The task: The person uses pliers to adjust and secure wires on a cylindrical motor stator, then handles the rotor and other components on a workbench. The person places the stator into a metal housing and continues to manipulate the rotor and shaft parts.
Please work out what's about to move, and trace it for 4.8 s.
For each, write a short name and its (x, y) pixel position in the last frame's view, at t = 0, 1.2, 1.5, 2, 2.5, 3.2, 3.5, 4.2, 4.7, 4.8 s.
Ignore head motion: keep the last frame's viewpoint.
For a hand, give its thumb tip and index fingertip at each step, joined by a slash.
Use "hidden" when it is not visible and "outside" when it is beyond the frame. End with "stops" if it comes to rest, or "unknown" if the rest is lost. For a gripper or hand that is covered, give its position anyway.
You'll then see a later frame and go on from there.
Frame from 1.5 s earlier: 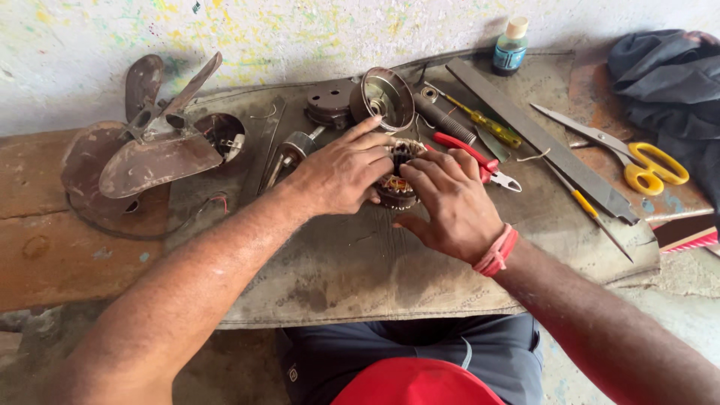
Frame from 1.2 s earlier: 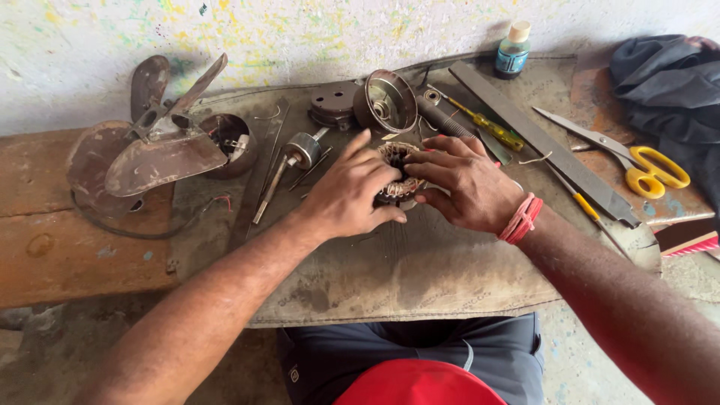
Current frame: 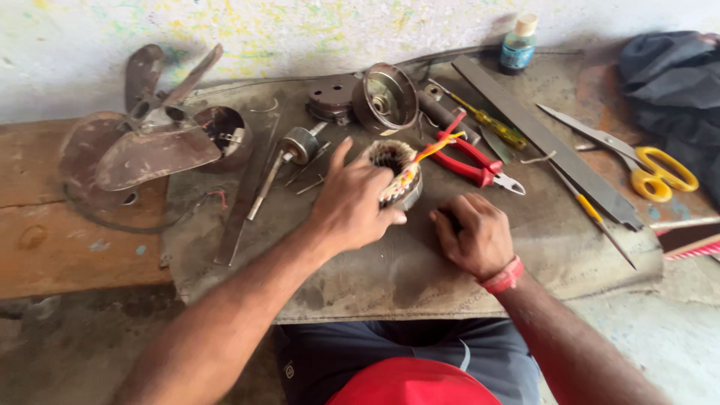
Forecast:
metal rotor with shaft: (298, 145) (298, 145) (298, 145) (298, 145) (309, 146) (328, 151) (355, 172) (369, 166) stops
brown cup-shaped motor housing: (386, 98) (386, 98) (386, 98) (386, 98) (386, 98) (386, 98) (386, 98) (385, 99) (452, 109) (453, 110)
left hand: (402, 221)/(385, 195) (110, 399)/(100, 401) (117, 376)/(110, 379) (242, 264)/(236, 246) (329, 163)/(304, 136) (349, 169)/(338, 147) (367, 197)/(362, 164) (319, 117)/(318, 121) (394, 184)/(378, 184) (417, 215)/(399, 211)
right hand: (435, 214)/(446, 213) (441, 217)/(447, 215) (442, 218)/(448, 215) (440, 216)/(446, 216) (442, 219)/(449, 218) (452, 210)/(457, 205) (497, 145)/(508, 139) (386, 150)/(388, 125) (458, 135)/(448, 133) (462, 140)/(450, 134)

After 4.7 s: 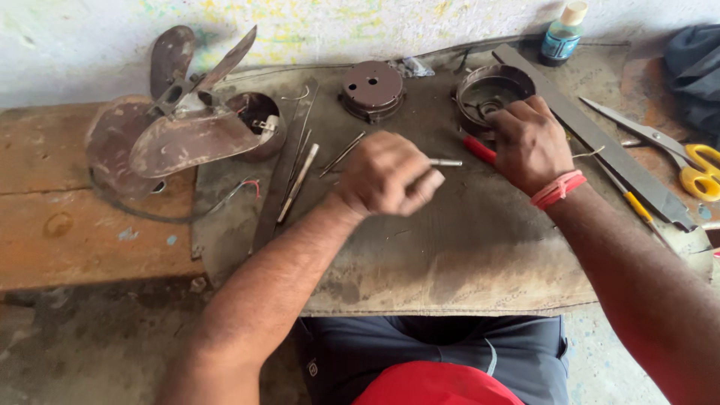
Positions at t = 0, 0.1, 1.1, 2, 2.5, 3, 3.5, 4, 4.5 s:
bluish plastic bearing wrapper: (417, 68) (417, 68) hidden (451, 75) (443, 140) (473, 149) (471, 155) (462, 158) (461, 178)
left hand: (439, 176)/(420, 176) (463, 210)/(444, 205) (424, 57)/(407, 54) (437, 67)/(425, 64) (444, 157)/(428, 126) (466, 147)/(463, 144) (471, 160)/(473, 145) (458, 143)/(452, 146) (448, 156)/(458, 166)
right hand: (499, 127)/(489, 124) (503, 132)/(491, 125) (491, 202)/(495, 198) (495, 205)/(499, 202) (492, 203)/(502, 207) (488, 204)/(495, 199) (473, 168)/(473, 160) (471, 173)/(467, 178) (478, 164)/(479, 167)

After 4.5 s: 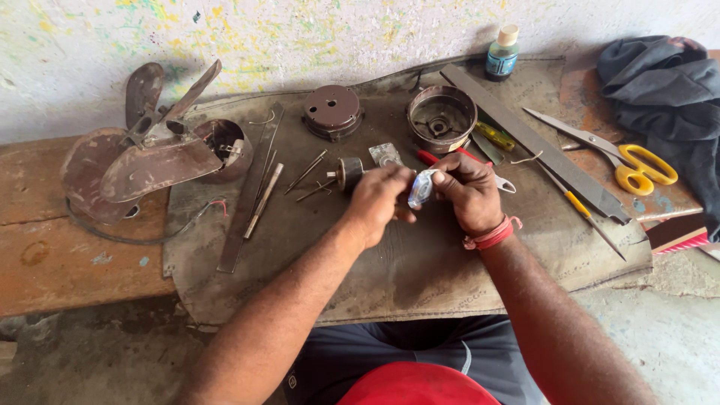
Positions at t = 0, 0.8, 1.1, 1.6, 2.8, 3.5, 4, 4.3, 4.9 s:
metal rotor with shaft: (350, 173) (350, 173) (350, 173) (350, 173) (350, 173) (345, 140) (361, 161) (367, 166) (366, 164)
bluish plastic bearing wrapper: (421, 188) (421, 184) (385, 217) (307, 290) (435, 100) (464, 125) stops
small ball bearing: hidden hidden hidden (351, 119) (432, 173) (443, 173) (420, 166) (388, 115) (376, 130)
left hand: (408, 168)/(419, 177) (426, 168)/(421, 167) (420, 162)/(411, 164) (351, 86)/(356, 103) (394, 144)/(390, 80) (367, 155)/(346, 126) (390, 175)/(377, 147) (393, 185)/(385, 157) (392, 184)/(380, 156)
right hand: (436, 174)/(437, 176) (428, 181)/(427, 181) (419, 178)/(424, 175) (351, 287)/(344, 281) (430, 183)/(433, 174) (445, 177)/(444, 176) (421, 176)/(429, 152) (380, 135)/(387, 94) (374, 150)/(372, 105)

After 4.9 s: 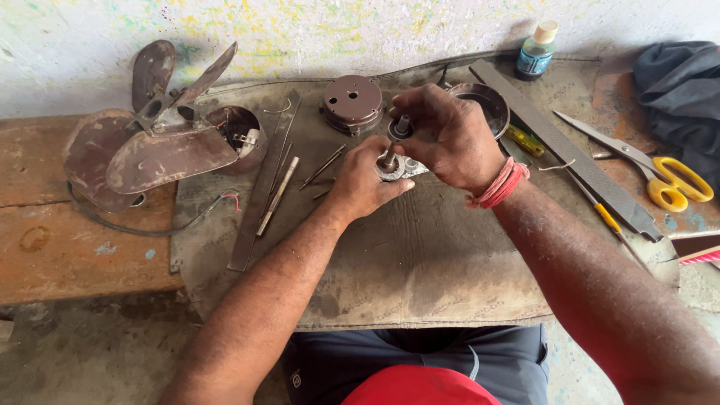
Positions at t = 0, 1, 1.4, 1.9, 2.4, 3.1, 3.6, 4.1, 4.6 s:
metal rotor with shaft: (390, 166) (377, 149) (374, 145) (373, 150) (373, 154) (372, 157) (375, 153) stops
small ball bearing: (401, 128) (400, 137) (397, 142) (396, 147) stops
left hand: (410, 184)/(398, 154) (406, 170)/(369, 112) (386, 146)/(371, 132) (377, 139)/(374, 141) (372, 141)/(372, 148) (366, 139)/(373, 153) (369, 138)/(370, 143) (376, 142)/(373, 141) (378, 143)/(374, 145)
right hand: (397, 149)/(398, 101) (405, 140)/(398, 129) (402, 156)/(394, 132) (400, 159)/(396, 138) (396, 164)/(392, 145) (400, 169)/(394, 142) (417, 134)/(400, 126) (408, 143)/(391, 140) (402, 153)/(391, 145)

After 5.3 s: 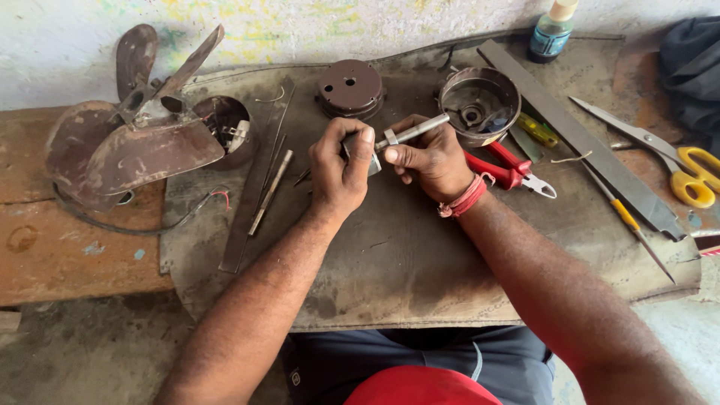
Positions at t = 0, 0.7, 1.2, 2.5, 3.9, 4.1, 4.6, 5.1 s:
metal rotor with shaft: (364, 153) (365, 155) (364, 156) (364, 160) (388, 150) (393, 145) (390, 163) (402, 171)
small ball bearing: (391, 139) (389, 143) (390, 144) (391, 147) (421, 142) (425, 138) (416, 152) (418, 156)
left hand: (367, 133)/(362, 134) (370, 138)/(367, 140) (368, 136)/(367, 141) (369, 136)/(368, 141) (322, 155)/(330, 150) (356, 196)/(364, 188) (367, 212)/(366, 185) (412, 195)/(392, 158)
right hand: (387, 153)/(389, 140) (391, 153)/(391, 144) (390, 158)/(387, 139) (395, 158)/(391, 139) (468, 98)/(416, 125) (473, 94)/(420, 121) (455, 104)/(415, 135) (453, 143)/(415, 129)

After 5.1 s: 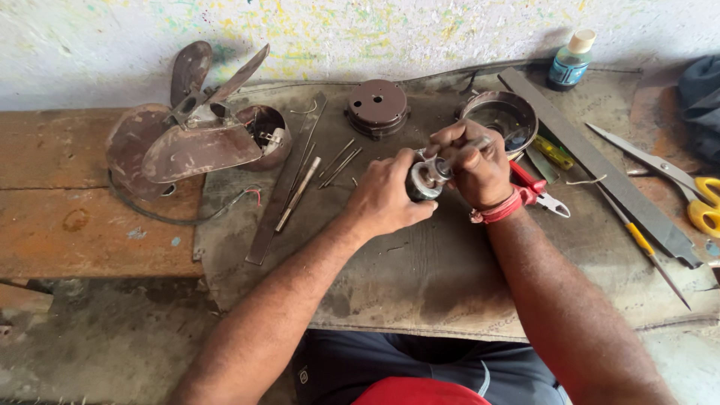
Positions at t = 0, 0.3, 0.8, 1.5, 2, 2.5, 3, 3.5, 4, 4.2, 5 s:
metal rotor with shaft: (424, 181) (412, 172) (384, 150) (390, 166) (379, 185) (391, 185) (408, 184) stops
small ball bearing: (440, 168) (412, 166) (375, 132) (392, 138) (384, 150) hidden hidden hidden hidden hidden (411, 157)
bearing in clear plastic packet: hidden (427, 167) (427, 167) (427, 167) (424, 167) (413, 165) (409, 169) (408, 165) (418, 175) (420, 167) (412, 188)
left hand: (432, 204)/(416, 170) (423, 199)/(404, 162) (406, 152)/(386, 137) (414, 168)/(386, 141) (407, 169)/(375, 168) (416, 168)/(402, 136) (408, 173)/(406, 164) (411, 174)/(403, 161) (404, 177)/(411, 163) (415, 191)/(415, 152) (412, 171)/(408, 173)
right hand: (473, 155)/(439, 143) (464, 136)/(435, 142) (430, 144)/(425, 156) (434, 152)/(439, 151) (423, 178)/(438, 166) (432, 165)/(435, 143) (420, 174)/(418, 162) (434, 167)/(428, 166) (426, 175)/(426, 180) (435, 169)/(433, 169) (414, 185)/(421, 186)

